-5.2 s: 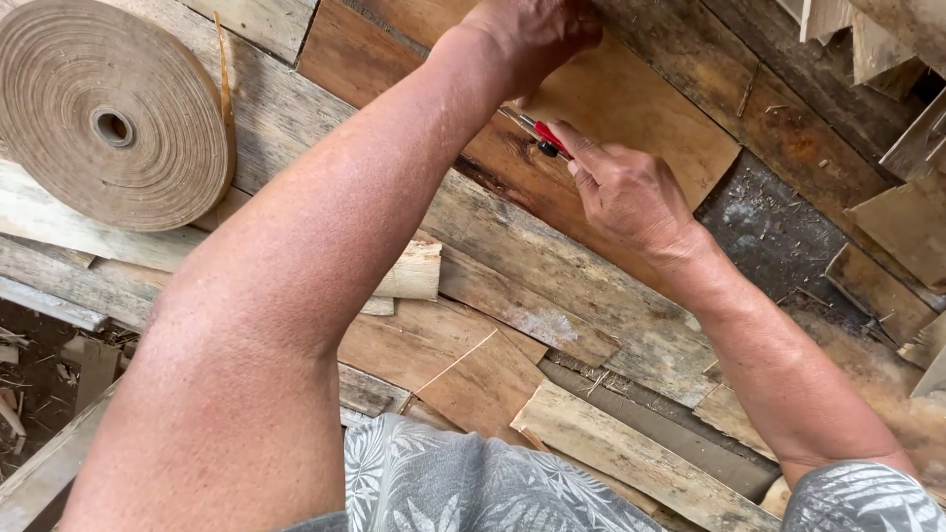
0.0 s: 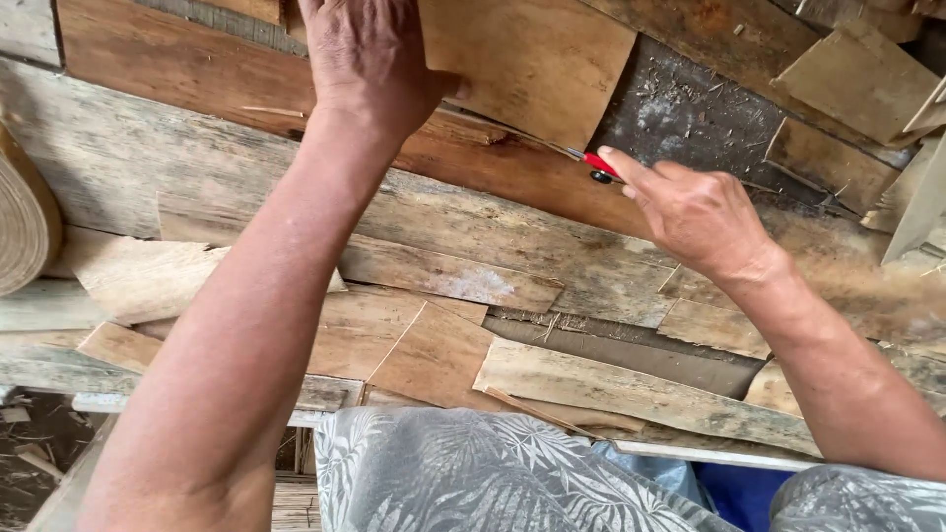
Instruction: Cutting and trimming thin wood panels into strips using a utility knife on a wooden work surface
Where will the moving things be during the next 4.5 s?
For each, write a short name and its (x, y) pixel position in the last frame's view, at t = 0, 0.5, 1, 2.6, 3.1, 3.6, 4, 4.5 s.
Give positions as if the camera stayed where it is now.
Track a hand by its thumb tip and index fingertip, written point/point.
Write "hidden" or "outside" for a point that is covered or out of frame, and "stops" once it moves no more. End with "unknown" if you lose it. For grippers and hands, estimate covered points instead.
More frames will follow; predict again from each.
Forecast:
red utility knife: (599, 164) (575, 143) (593, 156) (627, 173) (543, 153) (655, 274) (624, 99) (636, 96)
wide tan veneer panel: hidden hidden (522, 92) hidden (468, 49) (485, 50) (477, 42) (487, 29)
thin wood sliver: (503, 127) (503, 127) (503, 127) (503, 127) (480, 127) (552, 326) stops
right hand: (634, 190)/(606, 150) (611, 162)/(581, 126) (631, 167)/(601, 140) (617, 181)/(625, 187) (550, 173)/(562, 178) (624, 295)/(634, 289) (600, 113)/(604, 129) (592, 107)/(602, 101)

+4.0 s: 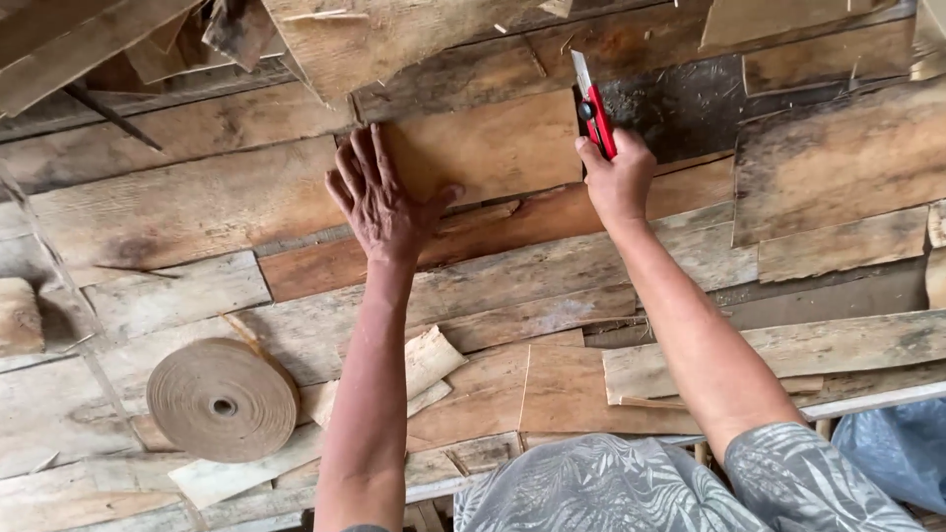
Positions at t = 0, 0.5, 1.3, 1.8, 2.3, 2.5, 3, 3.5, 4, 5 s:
red utility knife: (596, 118) (601, 113) (595, 115) (596, 115) (635, 159) (635, 167) (655, 168) (649, 160) stops
long reddish-brown veneer strip: (500, 226) (500, 226) (500, 226) (500, 226) (500, 226) (500, 226) (482, 234) (486, 225) (495, 222) (491, 215)
left hand: (459, 189)/(369, 119) (460, 188)/(369, 117) (466, 184)/(444, 129) (433, 187)/(466, 142) (434, 182)/(453, 130) (431, 193)/(415, 139) (308, 260)/(250, 265) (295, 259)/(253, 266) (295, 260)/(253, 268) (291, 251)/(256, 237)
right hand: (585, 138)/(594, 146) (572, 140)/(578, 131) (570, 142)/(582, 132) (568, 143)/(589, 143) (617, 175)/(638, 167) (625, 186)/(640, 162) (631, 187)/(653, 169) (626, 188)/(661, 167) (630, 188)/(663, 167) (626, 188)/(674, 173)

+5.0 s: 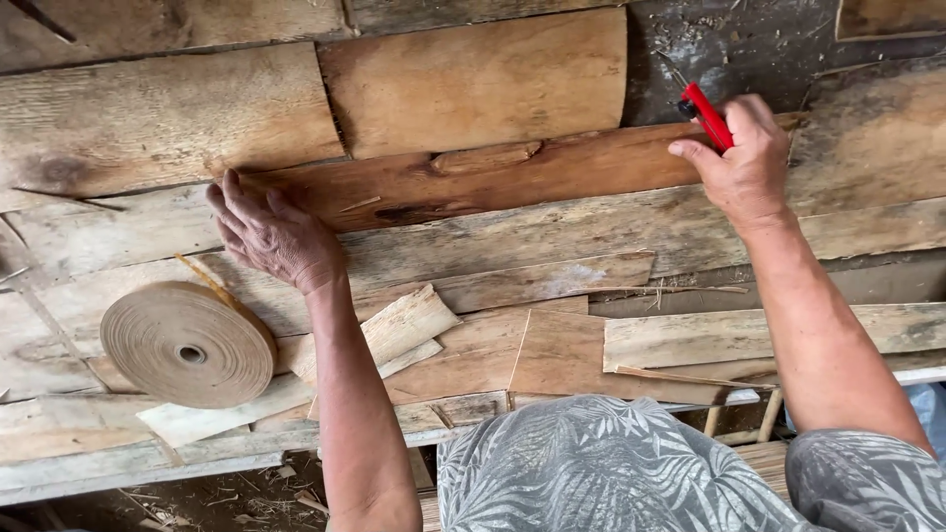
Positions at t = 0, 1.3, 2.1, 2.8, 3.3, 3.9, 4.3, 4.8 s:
red utility knife: (705, 114) (632, 74) (643, 77) (652, 76) (650, 80) (673, 54) stops
wide tan veneer panel: (473, 84) (475, 90) (475, 91) (479, 87) (474, 90) (477, 89) (492, 84) (492, 84)
left hand: (269, 195)/(225, 176) (418, 130)/(394, 76) (464, 167)/(394, 77) (429, 146)/(392, 79) (467, 164)/(399, 77) (471, 163)/(399, 74) (465, 162)/(337, 171) (467, 161)/(345, 169)
right hand: (665, 149)/(725, 138) (625, 78)/(637, 62) (605, 85)/(630, 57) (617, 81)/(644, 81) (621, 78)/(642, 73) (636, 63)/(656, 59) stops

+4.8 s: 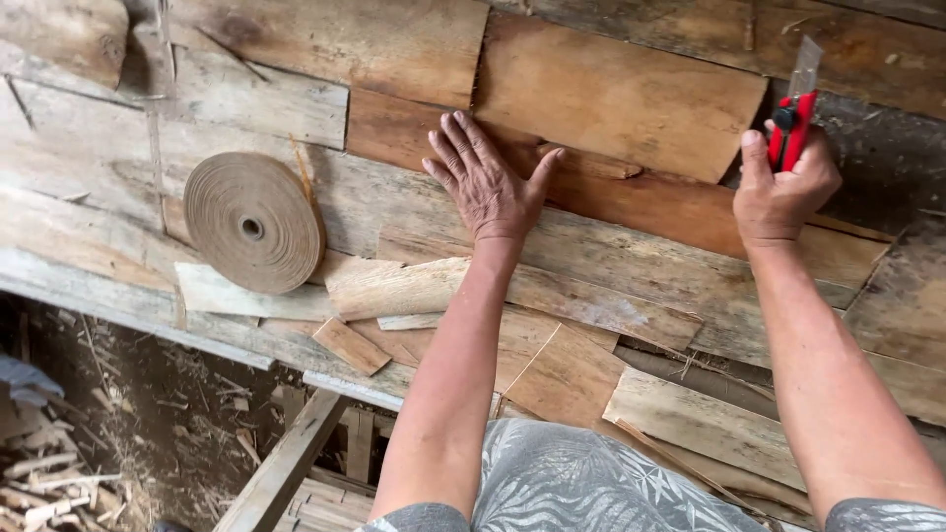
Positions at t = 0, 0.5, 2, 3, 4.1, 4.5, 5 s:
red utility knife: (791, 127) (784, 128) (507, 140) (564, 163) (516, 133) (496, 127) (498, 138)
long reddish-brown veneer strip: (599, 186) (589, 182) (565, 175) (558, 175) (543, 172) stops
left hand: (560, 153)/(452, 116) (543, 155)/(458, 122) (517, 162)/(474, 131) (521, 157)/(469, 124) (499, 156)/(469, 135) stops
right hand: (752, 130)/(769, 130) (763, 136)/(766, 147) (550, 163)/(507, 128) (621, 184)/(575, 150) (550, 161)/(522, 127) (544, 147)/(499, 120) (552, 154)/(501, 133)

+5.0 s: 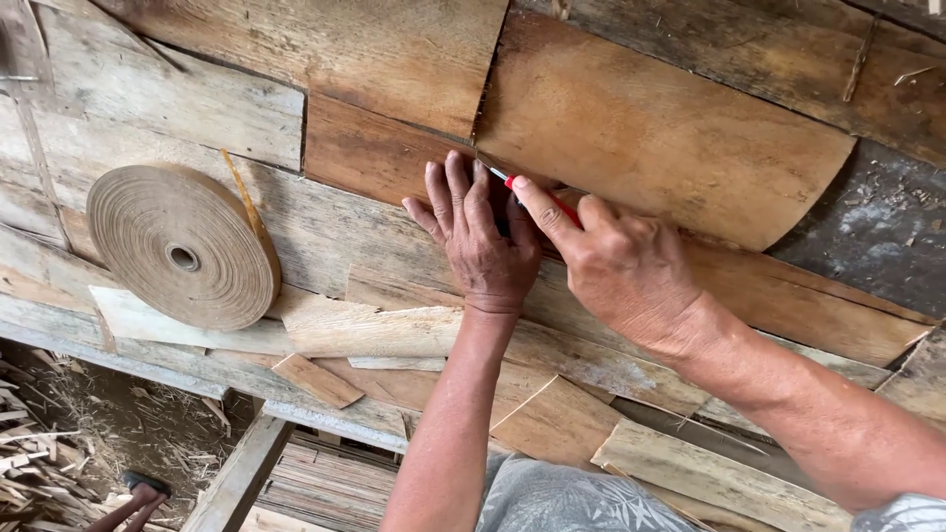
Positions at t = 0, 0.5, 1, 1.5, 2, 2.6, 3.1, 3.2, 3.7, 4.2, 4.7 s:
red utility knife: (520, 188) (550, 201) (567, 210) (594, 204) (564, 204) (560, 207) (586, 221) (592, 219) (618, 228) (560, 167) (580, 156)
left hand: (511, 196)/(480, 165) (514, 193)/(480, 164) (516, 192)/(479, 164) (515, 191)/(479, 161) (516, 189)/(482, 161) (519, 192)/(480, 161) (519, 190)/(480, 161) (520, 191)/(480, 162) (521, 190)/(476, 157) (522, 189)/(476, 150) (527, 182)/(474, 139)
right hand: (588, 217)/(525, 183) (625, 236)/(550, 193) (650, 239)/(571, 203) (643, 255)/(606, 210) (626, 231)/(569, 199) (639, 236)/(556, 201) (665, 245)/(575, 211) (676, 255)/(582, 214) (671, 264)/(627, 214) (566, 191)/(572, 176) (583, 184)/(602, 182)

